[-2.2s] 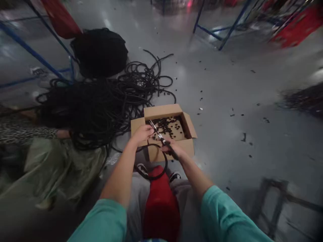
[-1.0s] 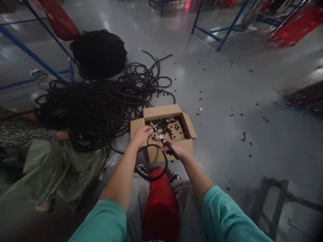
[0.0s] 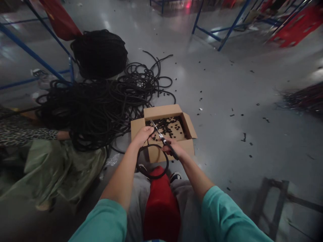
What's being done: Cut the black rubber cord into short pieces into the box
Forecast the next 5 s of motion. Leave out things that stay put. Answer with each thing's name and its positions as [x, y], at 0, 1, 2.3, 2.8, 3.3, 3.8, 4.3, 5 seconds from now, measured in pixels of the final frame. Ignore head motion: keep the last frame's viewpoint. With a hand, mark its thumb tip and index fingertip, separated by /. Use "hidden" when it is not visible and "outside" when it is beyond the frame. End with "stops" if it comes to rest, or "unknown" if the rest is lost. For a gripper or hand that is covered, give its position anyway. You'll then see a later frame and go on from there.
left hand: [156, 128]/[153, 134] [160, 131]/[156, 137] [156, 133]/[154, 131] [154, 133]/[152, 132] [154, 131]/[152, 130] [153, 130]/[152, 127] [157, 132]/[153, 129] [157, 129]/[154, 129]

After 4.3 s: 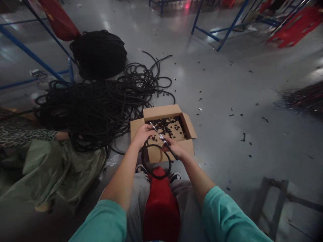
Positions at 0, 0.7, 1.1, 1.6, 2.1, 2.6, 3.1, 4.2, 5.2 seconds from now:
left hand: [156, 132]/[153, 129] [156, 130]/[153, 130] [154, 130]/[153, 132] [153, 131]/[152, 135] [152, 130]/[152, 135] [156, 131]/[153, 136] [158, 133]/[156, 133] [153, 130]/[154, 135] [153, 129]/[153, 135]

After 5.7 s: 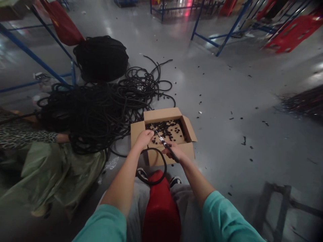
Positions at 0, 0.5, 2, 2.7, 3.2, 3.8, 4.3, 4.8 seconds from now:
left hand: [153, 132]/[153, 139] [157, 134]/[158, 135] stops

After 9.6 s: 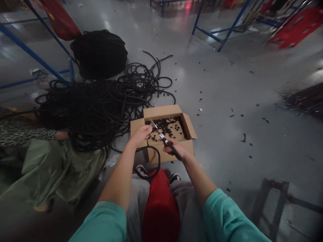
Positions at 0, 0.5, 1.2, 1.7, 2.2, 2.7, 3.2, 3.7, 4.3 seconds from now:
left hand: [155, 128]/[153, 133] [153, 128]/[153, 125] [157, 132]/[154, 131] [156, 132]/[154, 130] [157, 133]/[155, 132] [155, 132]/[154, 131] [157, 133]/[156, 130] [153, 132]/[153, 128] [153, 127]/[152, 124]

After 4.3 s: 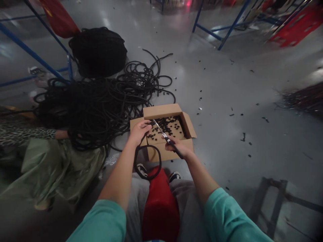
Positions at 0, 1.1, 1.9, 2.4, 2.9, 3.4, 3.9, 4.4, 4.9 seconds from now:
left hand: [153, 126]/[151, 123] [157, 129]/[153, 130] [155, 131]/[153, 128] [156, 133]/[155, 133] [154, 132]/[153, 132] [156, 134]/[157, 133] [155, 131]/[154, 134] [159, 131]/[156, 136] [156, 127]/[152, 134]

